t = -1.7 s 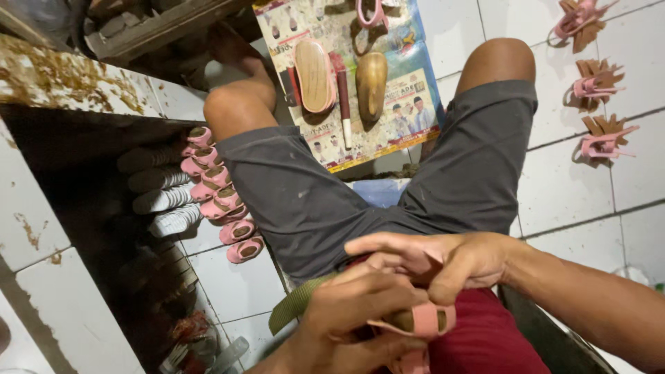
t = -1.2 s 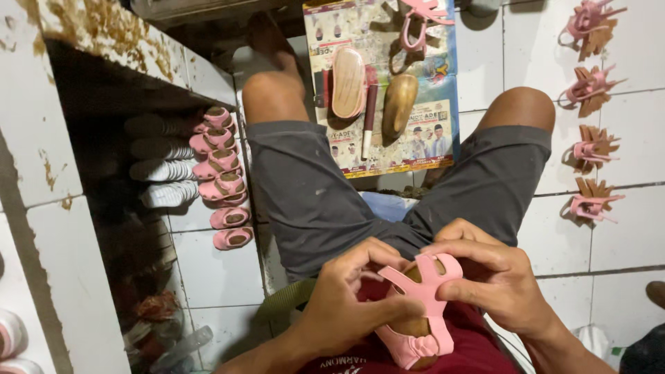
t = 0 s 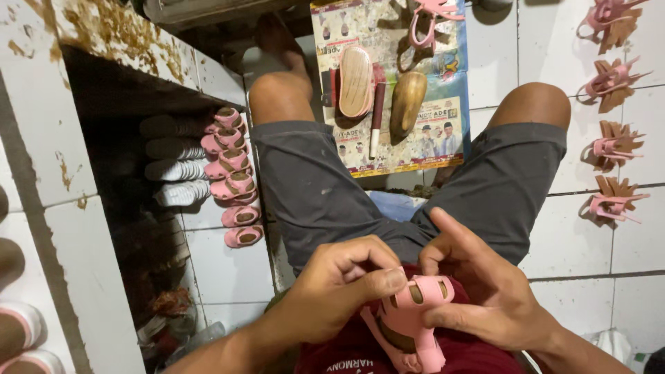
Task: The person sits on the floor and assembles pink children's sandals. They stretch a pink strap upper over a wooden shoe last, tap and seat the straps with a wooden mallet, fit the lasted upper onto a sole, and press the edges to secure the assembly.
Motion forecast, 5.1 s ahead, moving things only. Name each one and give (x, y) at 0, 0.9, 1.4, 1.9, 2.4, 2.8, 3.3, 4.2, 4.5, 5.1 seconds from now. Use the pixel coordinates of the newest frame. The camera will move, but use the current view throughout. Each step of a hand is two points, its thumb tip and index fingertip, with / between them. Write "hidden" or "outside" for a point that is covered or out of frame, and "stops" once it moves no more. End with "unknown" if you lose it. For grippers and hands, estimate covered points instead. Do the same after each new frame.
pink sandal on a wooden last: (412, 322) (389, 277) (386, 173) (393, 180) (383, 182) (393, 194) (390, 189) (384, 178) (388, 179) (384, 183)
left hand: (398, 277)/(399, 284) (386, 269)/(394, 230) (371, 170)/(376, 151) (382, 181)/(383, 159) (370, 184)/(362, 154) (395, 187)/(387, 156) (394, 177)/(381, 151) (376, 190)/(368, 159) (396, 200)/(388, 168) (365, 185)/(370, 159)
right hand: (429, 321)/(438, 213) (399, 262)/(406, 190) (404, 220)/(426, 174) (415, 220)/(433, 180) (402, 229)/(423, 185) (421, 212)/(413, 189) (419, 198)/(416, 173) (406, 214)/(421, 174) (406, 215)/(422, 175) (407, 220)/(425, 186)

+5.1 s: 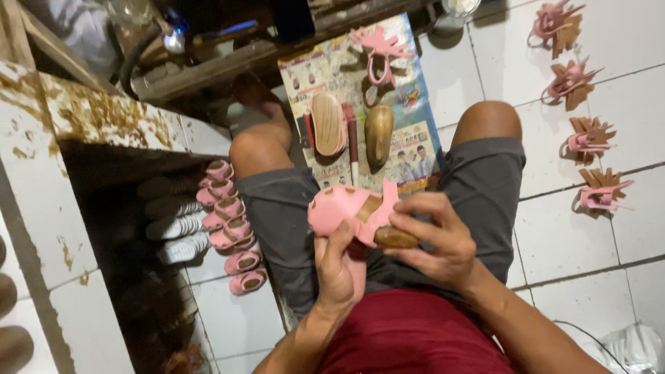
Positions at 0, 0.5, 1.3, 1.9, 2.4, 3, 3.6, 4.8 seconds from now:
pink sandal on a wooden last: (362, 216) (379, 156) (305, 197) (311, 203) (309, 201) (326, 222) (326, 223) (340, 186)
left hand: (343, 221)/(346, 195) (389, 193)/(372, 184) (309, 209)/(302, 196) (309, 204)/(304, 196) (313, 213)/(310, 199) (324, 244)/(317, 218) (324, 247)/(308, 239) (299, 221)/(343, 197)
right hand: (390, 247)/(397, 214) (420, 176)/(407, 171) (313, 201)/(312, 190) (311, 192)/(314, 188) (312, 202)/(316, 188) (326, 239)/(326, 203) (314, 209)/(312, 200) (319, 153)/(318, 167)

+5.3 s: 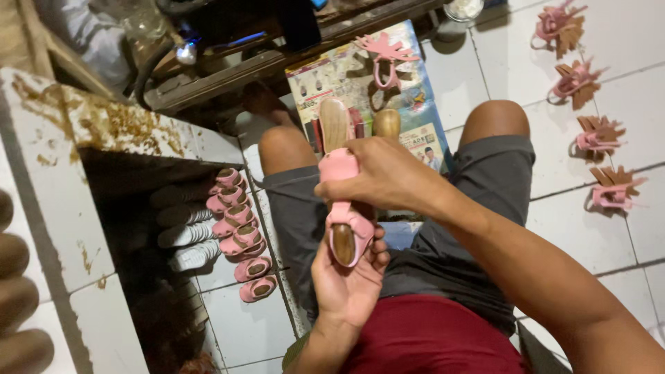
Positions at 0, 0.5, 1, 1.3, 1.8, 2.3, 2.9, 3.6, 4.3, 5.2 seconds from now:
pink sandal on a wooden last: (345, 206) (324, 203) (332, 210) (331, 217) (332, 217) (362, 158) (352, 172) (309, 175) (321, 184) (290, 184)
maroon tube tool with a white end: (347, 147) (347, 147) (347, 147) (347, 147) (347, 147) (347, 147) (347, 147) (347, 147) hidden (376, 161)
left hand: (326, 226)/(359, 214) (324, 230)/(308, 216) (329, 231)/(316, 223) (331, 235)/(322, 227) (333, 235)/(320, 207) (363, 207)/(313, 163) (352, 203)/(332, 162) (285, 174)/(298, 149) (331, 195)/(321, 168) (267, 162)/(281, 147)
right hand: (329, 189)/(342, 177) (338, 208)/(318, 172) (322, 202)/(315, 192) (344, 222)/(327, 212) (332, 212)/(321, 182) (382, 181)/(360, 157) (367, 197)/(359, 159) (329, 167)/(317, 136) (329, 176)/(322, 163) (387, 170)/(373, 167)

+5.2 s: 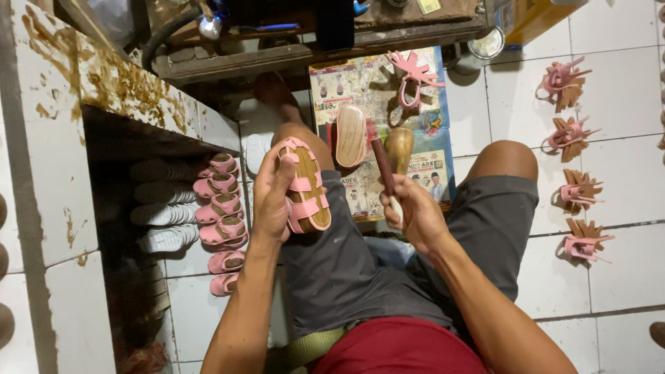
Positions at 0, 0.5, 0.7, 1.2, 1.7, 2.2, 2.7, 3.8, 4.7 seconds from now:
pink sandal on a wooden last: (302, 185) (312, 175) (315, 176) (319, 180) (320, 179) (320, 181) (321, 183) (315, 189) (320, 198)
maroon tube tool with a white end: (387, 177) (316, 203) (314, 208) (330, 201) (345, 202) (365, 209) (363, 189) (348, 188) (364, 182)
left hand: (286, 159)/(299, 145) (303, 149)/(313, 139) (309, 151)/(314, 137) (315, 153)/(319, 139) (322, 156)/(322, 137) (322, 155)/(323, 137) (313, 153)/(325, 142) (295, 153)/(323, 162) (341, 206)/(337, 161)
right hand: (396, 188)/(380, 182) (337, 213)/(328, 188) (337, 215)/(323, 192) (356, 206)/(347, 187) (360, 208)/(353, 189) (373, 214)/(367, 195) (366, 197)/(361, 177) (352, 195)/(345, 176) (369, 190)/(360, 170)

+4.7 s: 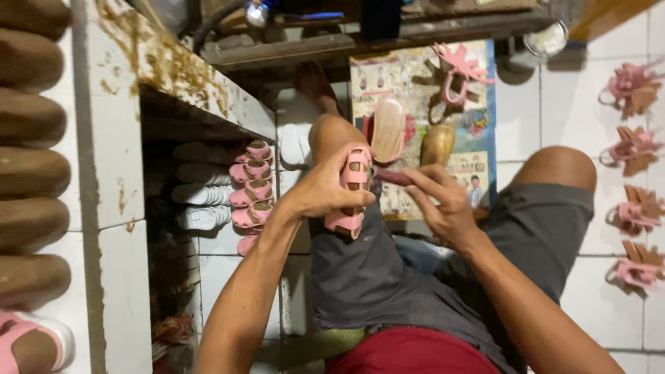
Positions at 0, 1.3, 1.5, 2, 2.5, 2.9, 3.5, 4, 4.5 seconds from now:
pink sandal on a wooden last: (351, 191) (363, 176) (366, 180) (364, 182) (366, 190) (370, 189) (401, 192) (369, 187) (358, 186)
maroon tube tool with a white end: (399, 179) (387, 182) (401, 191) (397, 182) (410, 184) (385, 183) (432, 137) (400, 215) (428, 201)
left hand: (372, 202)/(372, 155) (377, 207)/(377, 150) (378, 208)/(377, 152) (375, 204)/(378, 149) (374, 206)/(380, 161) (376, 213)/(382, 160) (390, 170)/(380, 139) (358, 155)/(369, 153) (353, 156)/(362, 149)
right hand: (403, 188)/(396, 166) (405, 192)/(400, 171) (410, 190)/(408, 168) (404, 190)/(399, 169) (410, 192)/(406, 171) (408, 198)/(408, 178) (417, 170)/(424, 147) (414, 218)/(412, 199) (427, 212)/(423, 193)

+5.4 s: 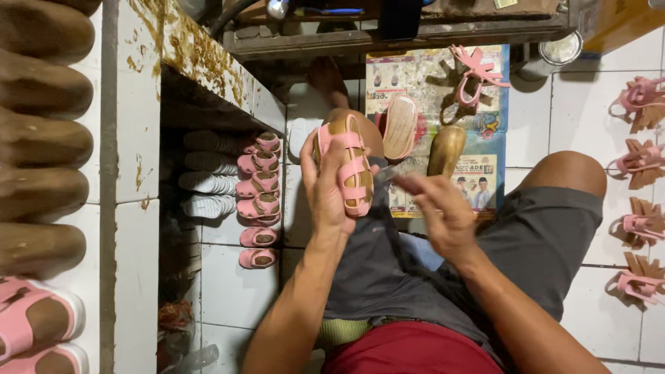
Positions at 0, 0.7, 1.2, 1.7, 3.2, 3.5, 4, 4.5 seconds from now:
pink sandal on a wooden last: (347, 166) (351, 167) (354, 174) (357, 175) (356, 179) (377, 212) (325, 166) (333, 151)
maroon tube tool with a white end: (406, 182) (402, 192) (406, 176) (396, 179) (425, 164) (415, 175) (405, 161) (376, 160)
left hand: (337, 146)/(323, 127) (352, 145)/(333, 123) (355, 151)/(343, 126) (357, 152)/(347, 128) (360, 158)/(352, 133) (388, 209)/(393, 167) (334, 146)/(342, 140) (335, 133)/(339, 124)
right hand: (418, 199)/(416, 178) (411, 198)/(405, 178) (412, 184)/(405, 163) (408, 190)/(401, 168) (428, 176)/(425, 157) (415, 197)/(409, 200) (413, 184)/(415, 159) (392, 177)/(386, 160)

